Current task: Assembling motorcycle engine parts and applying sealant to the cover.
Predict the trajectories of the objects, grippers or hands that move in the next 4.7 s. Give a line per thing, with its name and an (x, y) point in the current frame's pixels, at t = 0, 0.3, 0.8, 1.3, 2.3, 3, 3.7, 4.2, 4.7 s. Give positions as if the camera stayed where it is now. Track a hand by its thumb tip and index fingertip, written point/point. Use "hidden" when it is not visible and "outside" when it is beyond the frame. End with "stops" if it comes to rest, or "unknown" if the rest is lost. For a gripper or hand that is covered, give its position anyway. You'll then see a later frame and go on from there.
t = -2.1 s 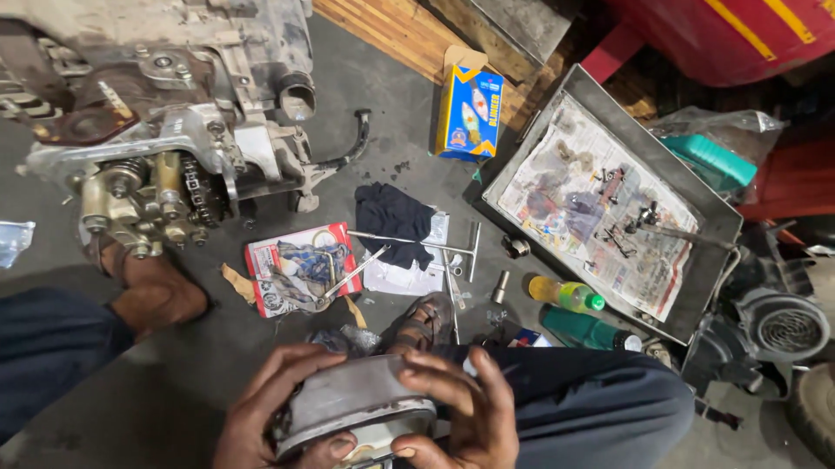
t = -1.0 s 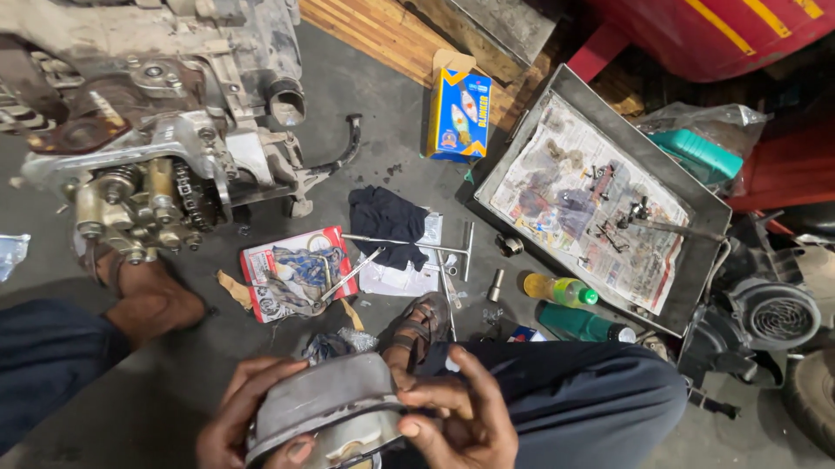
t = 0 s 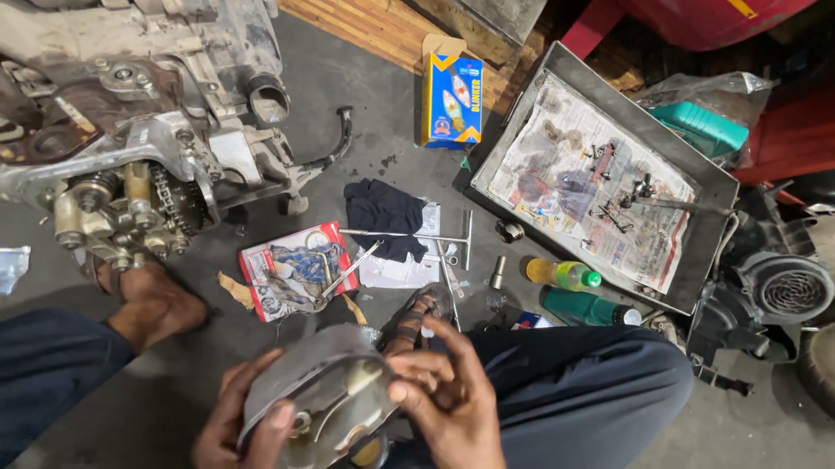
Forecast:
silver metal valve cover with black gasket: (320, 397) (324, 382) (317, 371) (333, 415) (316, 421) (345, 381) (341, 387) (318, 409) (313, 403)
left hand: (287, 403)/(275, 358) (289, 365)/(280, 341) (294, 365)/(267, 334) (284, 430)/(307, 373) (255, 435)/(298, 381) (279, 358)/(303, 346) (289, 352)/(312, 338) (203, 414)/(290, 368) unknown
right hand: (395, 386)/(432, 322) (396, 350)/(413, 291) (399, 349)/(425, 298) (373, 416)/(429, 354) (386, 440)/(432, 404) (411, 389)/(462, 309) (406, 379)/(473, 310) (403, 427)/(454, 341) (399, 403)/(441, 335)

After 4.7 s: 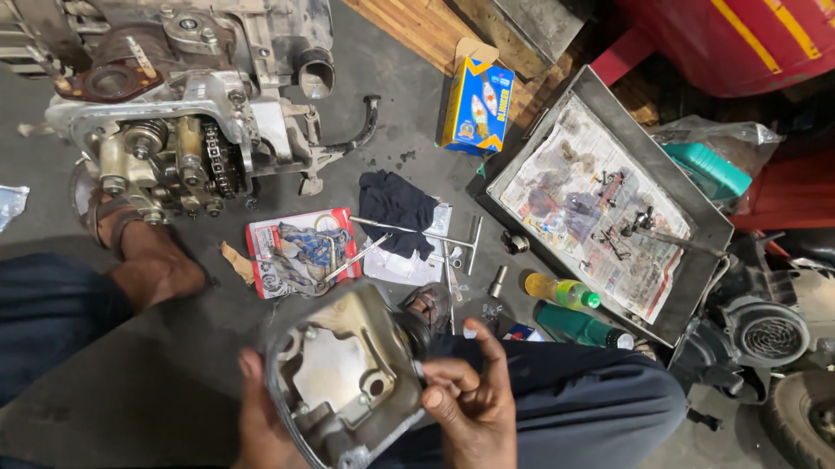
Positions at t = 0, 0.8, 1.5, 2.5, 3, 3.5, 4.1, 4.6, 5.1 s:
silver metal valve cover with black gasket: (340, 382) (341, 369) (339, 369) (340, 362) (332, 358) (326, 357) (325, 355) (320, 354) (316, 353)
right hand: (426, 390)/(468, 329) (516, 384)/(413, 364) (533, 395)/(428, 394) (519, 364)/(424, 371) (517, 406)/(422, 383) (503, 369)/(411, 353) (502, 415)/(406, 376) (501, 398)/(411, 381) (491, 406)/(400, 370)

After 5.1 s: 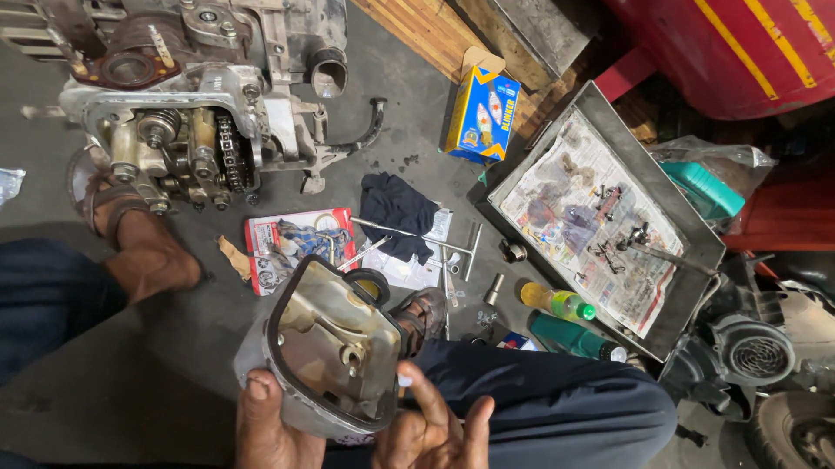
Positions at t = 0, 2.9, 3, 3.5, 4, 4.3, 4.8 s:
silver metal valve cover with black gasket: (322, 349) (362, 372) (363, 369) (366, 365) (358, 358) (359, 355) (353, 353)
left hand: (254, 379)/(296, 322) (292, 349)/(378, 336) (291, 348)/(381, 334) (298, 345)/(369, 325) (291, 346)/(341, 333) (289, 345)/(347, 328) (286, 346)/(334, 324)
right hand: (493, 407)/(404, 369) (534, 341)/(446, 344) (535, 351)/(445, 349) (539, 338)/(452, 323) (519, 368)/(437, 338) (520, 390)/(434, 363) (550, 429)/(450, 415)

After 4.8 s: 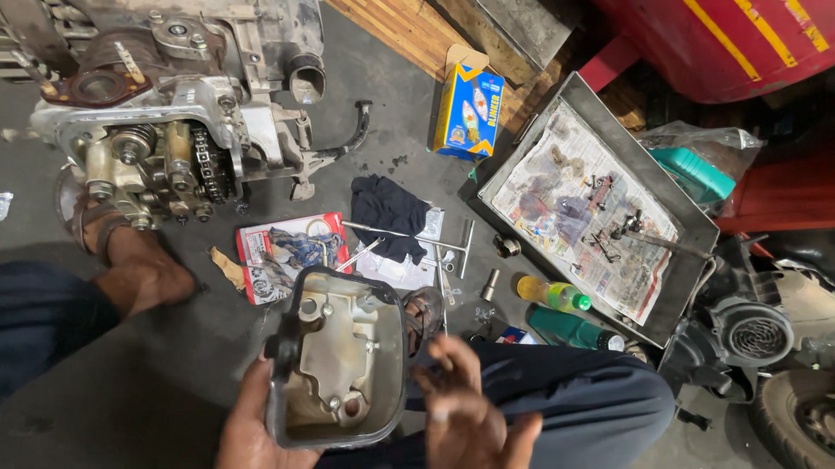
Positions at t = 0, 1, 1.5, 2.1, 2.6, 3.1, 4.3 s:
silver metal valve cover with black gasket: (337, 358) (330, 349) (315, 355) (328, 361) (322, 358) (320, 349) (322, 344)
left hand: (268, 355)/(317, 330) (262, 352)/(299, 325) (274, 395)/(290, 337) (279, 396)/(313, 347) (277, 399)/(303, 344) (310, 422)/(301, 325) (325, 412)/(297, 322)
right hand: (534, 425)/(432, 416) (486, 421)/(401, 385) (518, 406)/(429, 374) (500, 367)/(408, 348) (511, 409)/(417, 377) (511, 352)/(415, 320) (448, 450)/(411, 403)

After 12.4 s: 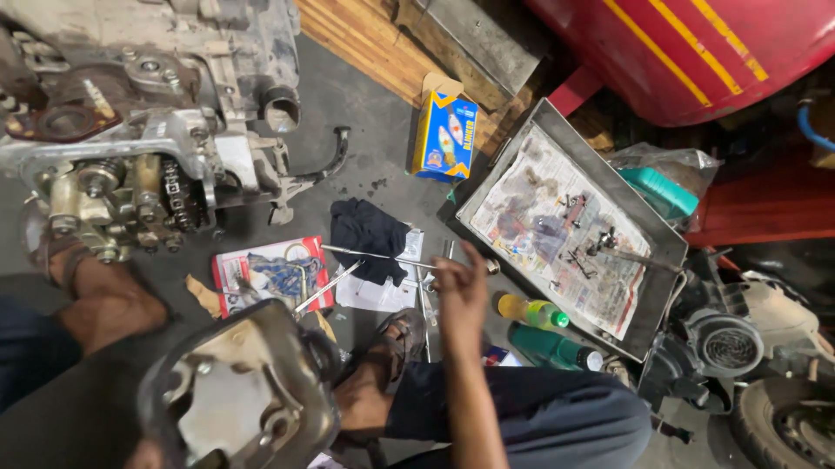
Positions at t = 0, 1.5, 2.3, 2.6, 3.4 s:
small sealant tube with blue cap: hidden hidden (472, 272) (401, 309) (336, 367)
right hand: (444, 272)/(461, 247) (536, 253)/(549, 244) (483, 279)/(499, 264) (405, 323)/(417, 304) (346, 362)/(361, 313)

